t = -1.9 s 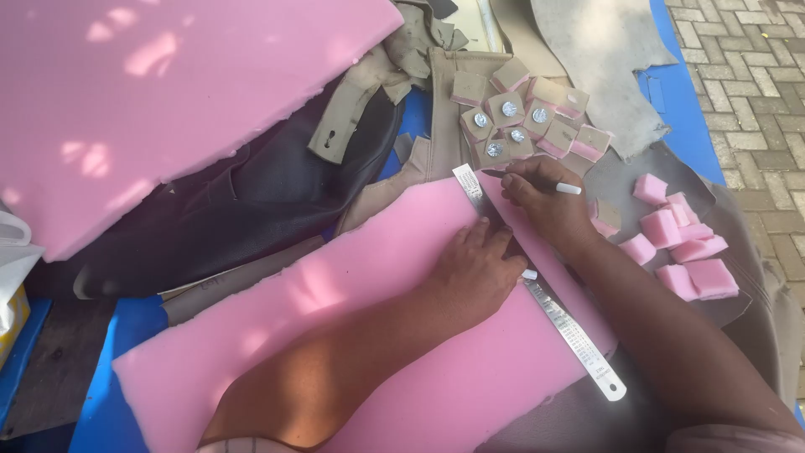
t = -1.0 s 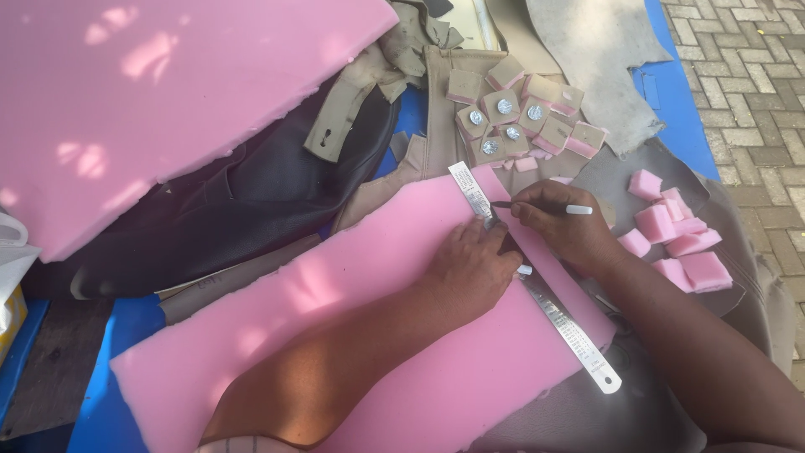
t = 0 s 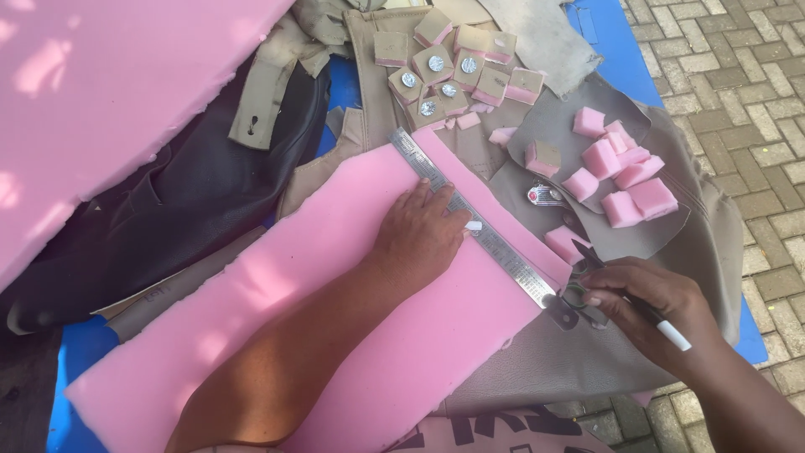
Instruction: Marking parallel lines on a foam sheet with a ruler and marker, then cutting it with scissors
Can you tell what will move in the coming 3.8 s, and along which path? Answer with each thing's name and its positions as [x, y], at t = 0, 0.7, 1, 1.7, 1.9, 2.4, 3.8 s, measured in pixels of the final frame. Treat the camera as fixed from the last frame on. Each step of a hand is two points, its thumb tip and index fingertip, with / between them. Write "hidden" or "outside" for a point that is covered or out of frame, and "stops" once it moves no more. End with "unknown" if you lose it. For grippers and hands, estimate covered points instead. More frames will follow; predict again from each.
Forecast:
steel ruler: [484, 232] [466, 244] [463, 242] [463, 242] [462, 243] [459, 245] [466, 249]
black marker with white end: [633, 297] [568, 334] [563, 334] [554, 334] [553, 336] [556, 342] [436, 144]
white marker cap: [473, 225] [454, 241] [463, 243] [465, 243] stops
left hand: [461, 231]/[459, 219] [444, 246]/[441, 242] [448, 249]/[443, 244] [445, 238]/[443, 242] [446, 240]/[444, 243] [425, 239]/[437, 253] [447, 249]/[445, 247]
right hand: [591, 301]/[587, 288] [533, 337]/[537, 318] [528, 336]/[533, 320] [521, 336]/[525, 319] [520, 336]/[524, 320] [519, 341]/[526, 328] [422, 151]/[421, 139]

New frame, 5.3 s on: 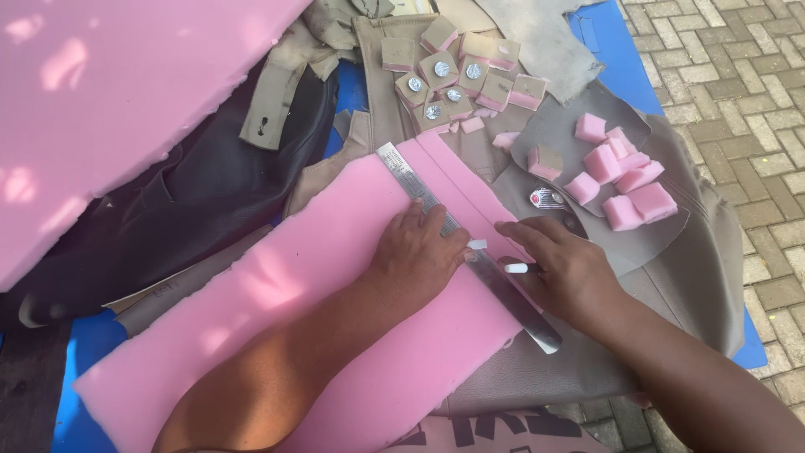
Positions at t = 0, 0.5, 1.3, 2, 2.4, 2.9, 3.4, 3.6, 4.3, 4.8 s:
steel ruler: [469, 249] [467, 248] [469, 249] [469, 249] [469, 251] [462, 258] [458, 260] [455, 262] [449, 265] [447, 261]
black marker with white end: [535, 268] [507, 250] [578, 196] [609, 180] [569, 219] [548, 229] [491, 291] [494, 301] [491, 308] [494, 299]
white marker cap: [477, 244] [475, 246] [508, 211] stops
small white printed packet: [548, 199] [548, 199] [548, 200] [574, 152] [573, 161] stops
left hand: [461, 248]/[453, 241] [465, 254]/[455, 242] [461, 258]/[451, 243] [465, 261]/[452, 241] [466, 261]/[448, 235] [464, 268]/[441, 248] [460, 265]/[439, 251] [461, 266]/[437, 249] [450, 273]/[427, 253] [446, 269]/[426, 246]
right hand: [516, 258]/[505, 227] [501, 254]/[488, 235] [552, 207]/[556, 192] [570, 179]/[570, 171] [550, 226]/[532, 223] [526, 241]/[513, 233] [478, 315]/[463, 278] [482, 307]/[465, 279] [485, 312]/[459, 285] [483, 300]/[458, 277]

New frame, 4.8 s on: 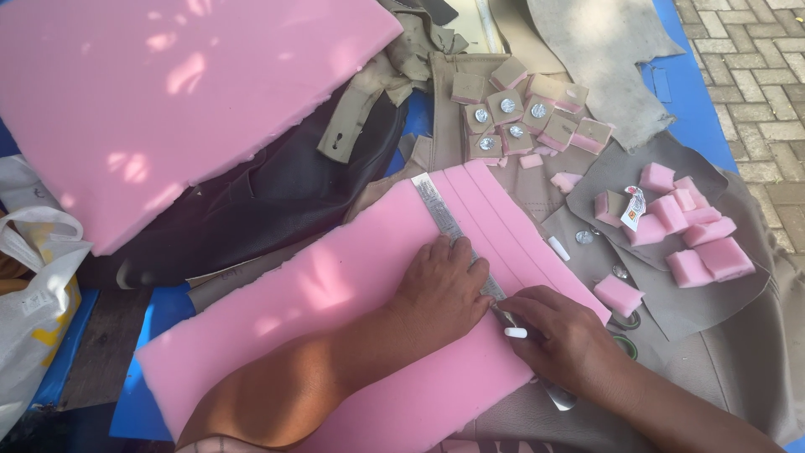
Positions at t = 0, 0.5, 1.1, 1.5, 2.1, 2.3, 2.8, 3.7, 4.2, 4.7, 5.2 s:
long pink foam sheet: [379, 316] [379, 316] [379, 316] [379, 316] [379, 316] [379, 316] [379, 316] [379, 316] [372, 316] [400, 306] [406, 302]
black marker with white end: [535, 335] [640, 273] [527, 335] [522, 340] [553, 248] [495, 195] [464, 185] [612, 348] [572, 270] [615, 265] [615, 257]
right hand: [523, 334]/[501, 307] [650, 250]/[582, 268] [495, 356]/[494, 313] [501, 336]/[490, 320] [525, 249]/[518, 240] [477, 202]/[479, 188] [449, 189]/[448, 176] [585, 352]/[580, 357] [548, 298]/[552, 262] [574, 276]/[590, 257] [584, 274]/[588, 248]

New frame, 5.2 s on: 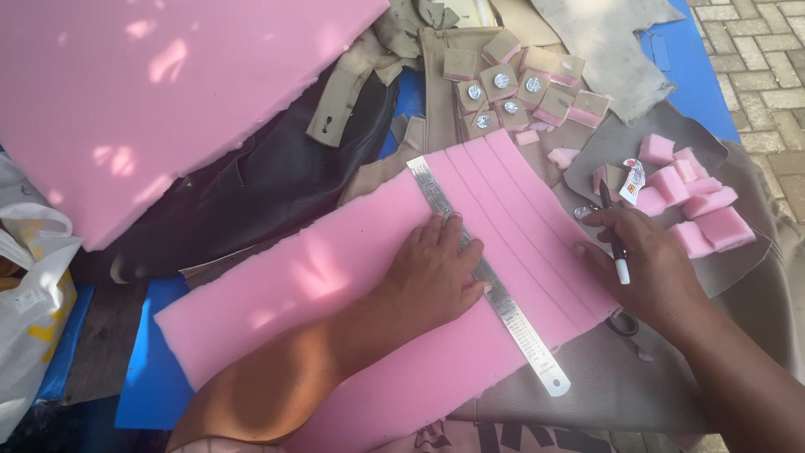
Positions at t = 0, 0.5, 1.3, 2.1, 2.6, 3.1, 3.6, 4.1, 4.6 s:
steel ruler: [487, 276] [486, 276] [485, 275] [485, 275] [482, 273] [485, 278] [475, 280] [471, 279] [469, 277]
black marker with white end: [614, 232] [503, 183] [464, 171] [576, 310] [620, 254] [590, 221] [602, 202] [602, 222] [543, 209]
left hand: [482, 284]/[470, 251] [484, 282]/[467, 241] [481, 284]/[464, 245] [486, 284]/[458, 256] [483, 282]/[460, 249] [486, 281]/[460, 253] [469, 284]/[450, 257] [469, 287]/[445, 263] [487, 309]/[447, 255]
right hand: [582, 249]/[586, 223] [487, 186]/[487, 176] [453, 174]/[455, 163] [560, 316]/[552, 320] [590, 270]/[593, 237] [557, 249]/[570, 217] [566, 237]/[582, 204] [567, 237]/[581, 208] [526, 216]/[530, 203]

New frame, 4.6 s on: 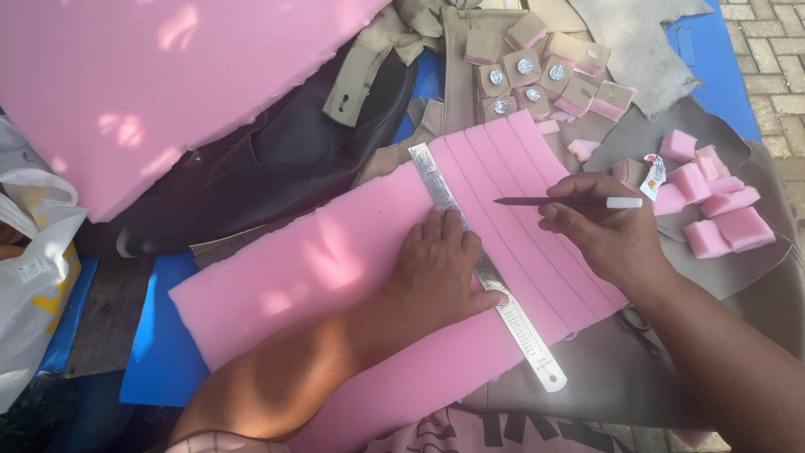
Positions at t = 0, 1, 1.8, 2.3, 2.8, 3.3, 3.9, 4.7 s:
long pink foam sheet: [418, 266] [418, 266] [418, 266] [418, 266] [417, 274] [455, 258] [439, 278] [436, 276]
steel ruler: [485, 267] [485, 267] [485, 267] [482, 251] [582, 190] [653, 138] [562, 205] [493, 247]
black marker with white end: [567, 201] [475, 164] [671, 343] [562, 350] [715, 277] [745, 272] [695, 314] [574, 325]
left hand: [501, 301]/[463, 244] [497, 296]/[465, 234] [501, 298]/[461, 248] [460, 237]/[444, 203] [442, 188]/[418, 158] [474, 158]/[465, 135] [452, 114]/[439, 106] [492, 279]/[488, 213]
right hand: [549, 208]/[553, 195] [470, 170]/[467, 158] [652, 343]/[649, 353] [545, 354]/[536, 323] [672, 266]/[675, 227] [701, 261]/[720, 216] [647, 296]/[640, 269] [538, 331]/[524, 286]

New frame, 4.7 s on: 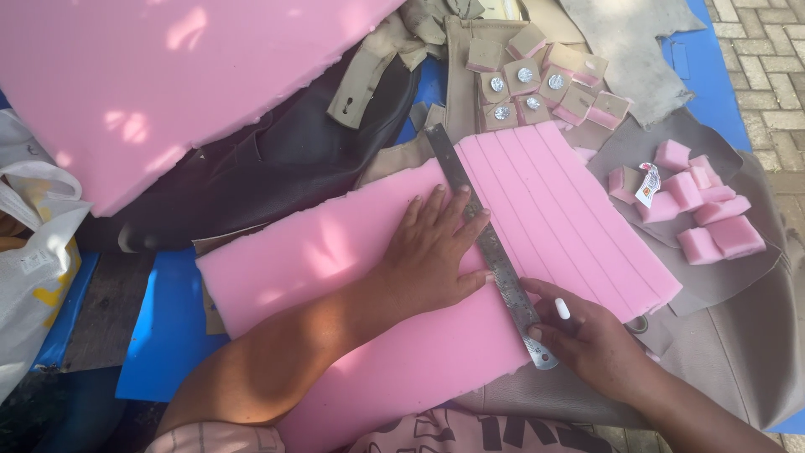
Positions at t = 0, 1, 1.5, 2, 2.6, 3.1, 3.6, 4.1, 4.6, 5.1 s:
black marker with white end: [569, 325] [553, 345] [545, 354] [661, 289] [488, 167] [485, 172] [491, 179] [506, 200] [506, 201] [544, 251]
left hand: [489, 278]/[486, 213] [487, 276]/[474, 209] [484, 274]/[466, 216] stops
right hand: [534, 331]/[521, 286] [535, 344]/[525, 294] [507, 356]/[512, 310] [688, 258]/[607, 268] [473, 168]/[469, 152] [473, 169]/[465, 157] [479, 181]/[470, 170] [491, 199]/[480, 190] [492, 203]/[481, 193] [528, 248]/[514, 244]

